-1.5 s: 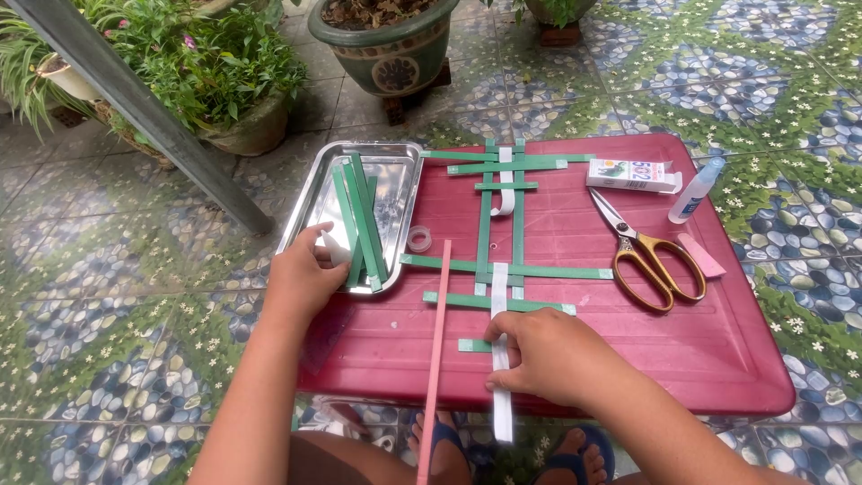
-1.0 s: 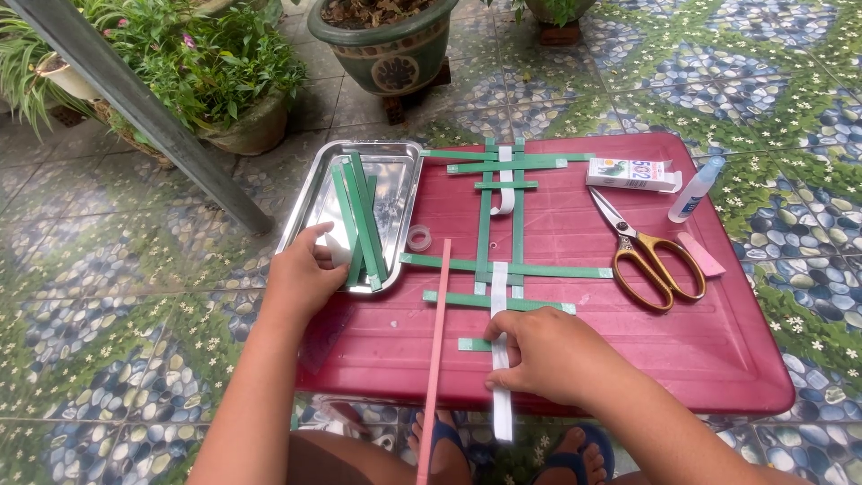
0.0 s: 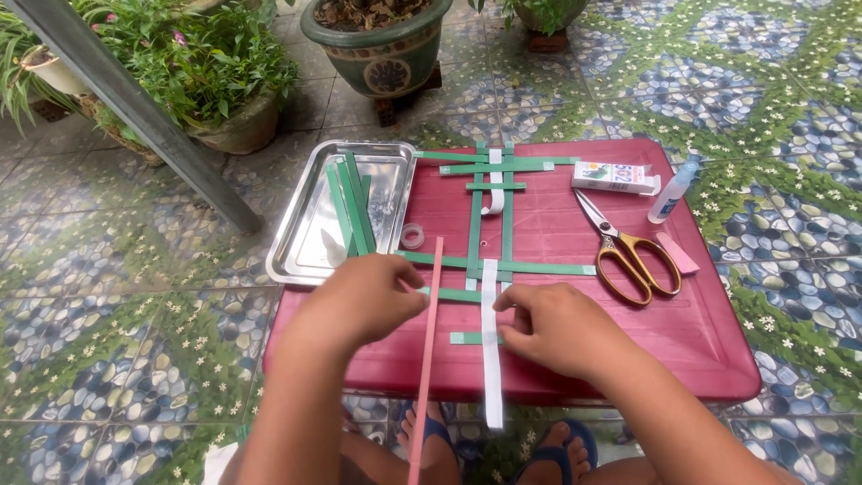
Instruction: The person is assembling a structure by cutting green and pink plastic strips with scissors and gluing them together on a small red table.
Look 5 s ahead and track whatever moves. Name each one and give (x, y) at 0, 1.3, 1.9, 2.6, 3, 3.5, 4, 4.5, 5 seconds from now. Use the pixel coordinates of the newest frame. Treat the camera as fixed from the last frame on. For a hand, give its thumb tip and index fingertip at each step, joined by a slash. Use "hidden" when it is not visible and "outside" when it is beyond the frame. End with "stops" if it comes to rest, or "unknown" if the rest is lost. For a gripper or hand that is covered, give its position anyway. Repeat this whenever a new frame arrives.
gold-handled scissors: (618, 245) (603, 239) (607, 235) (599, 207) (599, 205) (609, 203) (611, 201) (614, 198) (655, 184)
green and white strip lattice: (490, 242) (490, 242) (490, 242) (490, 242) (490, 242) (512, 235) (511, 235) (511, 218) (500, 161)
long pink plastic strip: (427, 360) (427, 360) (427, 360) (427, 360) (427, 360) (443, 353) (458, 346) (472, 340) (481, 333)
left hand: (426, 301)/(417, 288) (436, 326)/(443, 290) (436, 328)/(447, 290) (435, 297)/(434, 272) (491, 227)/(461, 216) (507, 233)/(474, 213) (503, 247)/(476, 216) (509, 209)/(480, 210) (487, 170)/(467, 165)
right hand: (506, 334)/(503, 317) (616, 273)/(642, 255) (644, 267)/(631, 276) (589, 242)/(600, 244) (577, 241)/(591, 238) (584, 243)/(594, 232) (586, 244)/(593, 230) (586, 239)/(599, 227) (613, 220)/(626, 213)

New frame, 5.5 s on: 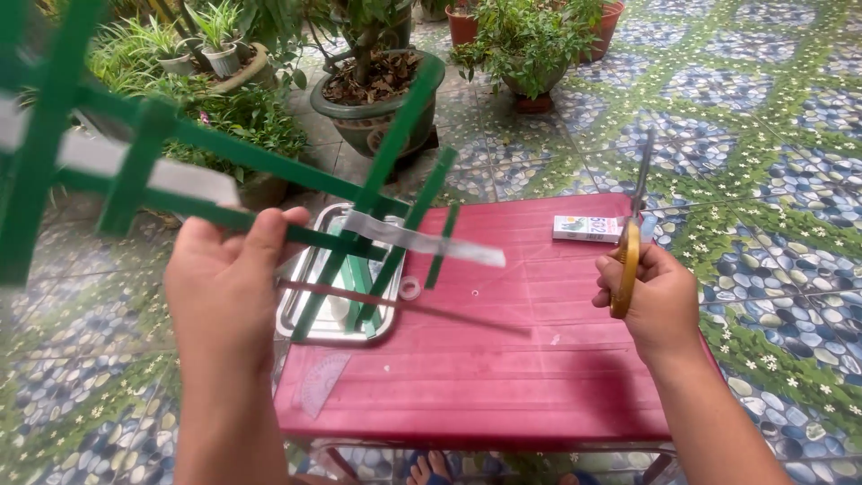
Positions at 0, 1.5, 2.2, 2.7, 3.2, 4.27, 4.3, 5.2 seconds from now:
gold-handled scissors: (632, 234) (505, 288) (497, 297) (460, 344) (458, 364) (453, 363) (453, 363) (460, 361)
green and white strip lattice: (242, 189) (250, 266) (281, 305) (210, 292) (212, 288) (236, 280) (238, 280) (252, 280)
long pink plastic strip: (407, 307) (491, 258) (533, 277) (436, 245) (467, 241) (464, 269) (461, 269) (485, 280)
left hand: (273, 215)/(261, 207) (298, 278)/(310, 258) (393, 291)/(410, 267) (309, 261)/(315, 249) (307, 262)/(313, 248) (328, 267)/(337, 251) (327, 268)/(332, 251) (348, 274)/(349, 258)
right hand: (599, 262)/(606, 261) (444, 325)/(427, 310) (435, 329)/(436, 339) (441, 365)/(451, 403) (444, 399)/(453, 394) (435, 391)/(438, 389) (435, 390)/(438, 389) (440, 389)/(434, 381)

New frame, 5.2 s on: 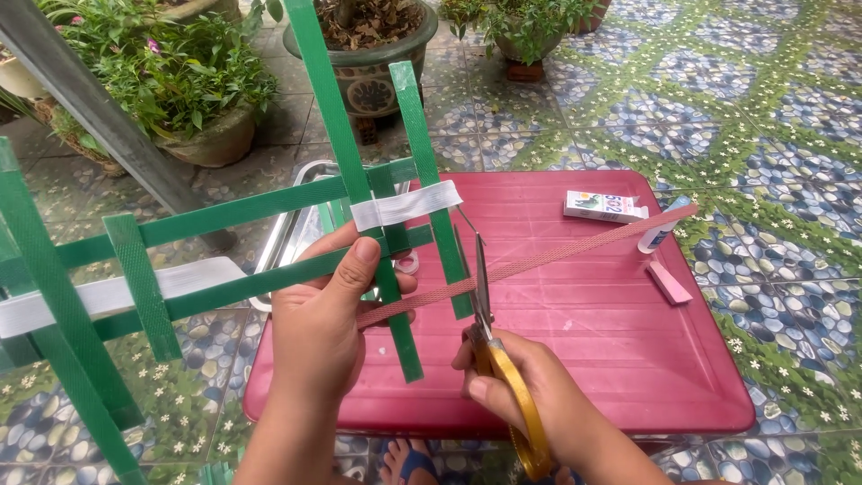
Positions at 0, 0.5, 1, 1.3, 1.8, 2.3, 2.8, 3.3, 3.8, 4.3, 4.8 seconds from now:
long pink plastic strip: (532, 261) (517, 266) (528, 262) (527, 264) (505, 263) (502, 261) (528, 254) (542, 251) (527, 255) (524, 254) (548, 240)
left hand: (370, 247)/(362, 225) (373, 247)/(362, 226) (365, 241)/(364, 224) (373, 243)/(374, 229) (371, 241)/(372, 227) (408, 291)/(418, 263) (400, 283)/(424, 266) (397, 280)/(417, 260) (400, 280)/(420, 257) (399, 283)/(416, 248) (404, 275)/(408, 269)
right hand: (470, 385)/(460, 375) (471, 381)/(458, 365) (464, 381)/(461, 370) (464, 372)/(469, 374) (466, 372)/(479, 381) (470, 369)/(484, 379) (470, 373)/(480, 380) (466, 373)/(478, 380) (465, 373)/(472, 381) stops

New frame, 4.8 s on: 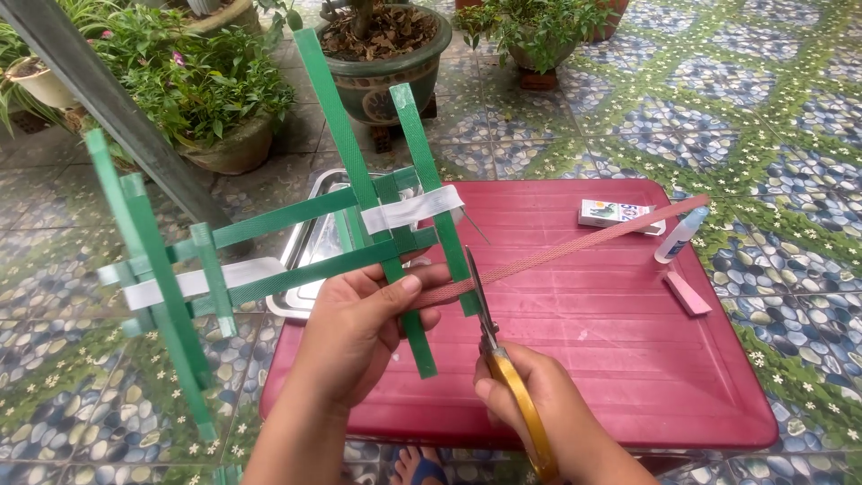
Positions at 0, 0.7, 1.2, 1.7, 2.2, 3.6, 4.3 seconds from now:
gold-handled scissors: (497, 356) (494, 359) (491, 360) (489, 363) (490, 365) (483, 390) (497, 387)
green and white strip lattice: (276, 251) (266, 254) (265, 252) (279, 250) (271, 252) (308, 264) (332, 262)
long pink plastic strip: (563, 249) (576, 252) (574, 255) (574, 256) (568, 251) (532, 290) (535, 242)
left hand: (419, 282)/(423, 276) (451, 298)/(440, 266) (447, 299)/(441, 261) (446, 301)/(441, 265) (447, 299)/(440, 268) (457, 314)/(448, 295) (453, 319)/(449, 291)
right hand: (477, 384)/(488, 394) (472, 383)/(480, 391) (471, 390)/(484, 401) (470, 388)/(487, 399) (471, 382)/(481, 401) (461, 401)/(477, 438) (471, 402)/(486, 441)

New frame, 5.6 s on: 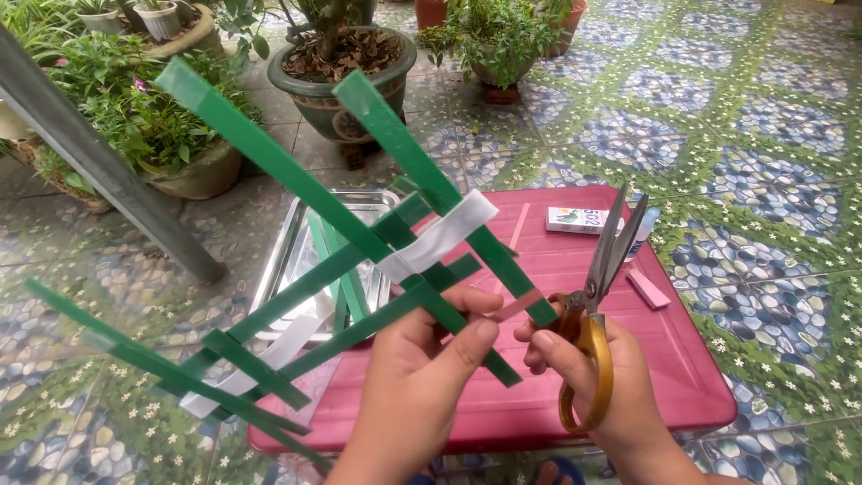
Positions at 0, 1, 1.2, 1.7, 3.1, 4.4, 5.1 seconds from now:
gold-handled scissors: (593, 313) (678, 271) (666, 278) (661, 288) (567, 399) (517, 392) (512, 390)
green and white strip lattice: (330, 307) (371, 287) (383, 294) (398, 315) (301, 323) (287, 322) (289, 322)
left hand: (490, 327)/(495, 308) (491, 398)/(512, 386) (495, 398)/(515, 385) (540, 418)/(547, 323) (374, 273)/(355, 237) (371, 280)/(354, 235) (373, 281)/(356, 237)
right hand: (537, 334)/(528, 328) (635, 288)/(615, 281) (610, 317)/(598, 301) (579, 332)/(564, 305) (553, 442)/(568, 442) (498, 426)/(531, 439) (493, 424)/(530, 439)

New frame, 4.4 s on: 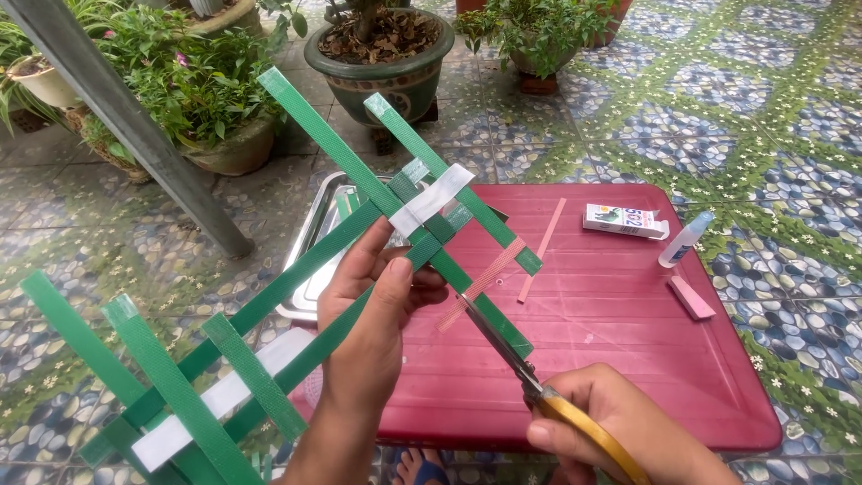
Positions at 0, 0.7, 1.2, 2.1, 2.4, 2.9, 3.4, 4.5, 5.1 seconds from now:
gold-handled scissors: (545, 397) (540, 395) (539, 395) (537, 395) (537, 393) (536, 390) (534, 390) (532, 384) (531, 384)
green and white strip lattice: (312, 304) (314, 304) (316, 304) (317, 304) (317, 303) (325, 304) (329, 305) (341, 307) (340, 308)
left hand: (402, 267)/(385, 220) (403, 268)/(387, 222) (405, 268)/(388, 223) (404, 267)/(388, 223) (407, 267)/(391, 225) (411, 268)/(393, 228) (415, 271)/(396, 228) (421, 273)/(403, 237) (421, 273)/(405, 234)
right hand: (524, 431)/(558, 449) (517, 429)/(556, 449) (519, 429)/(560, 456) (517, 430)/(561, 459) (515, 425)/(559, 451) (509, 418)/(560, 440) (511, 419)/(559, 436) (508, 411)/(563, 428) (506, 411)/(562, 428)

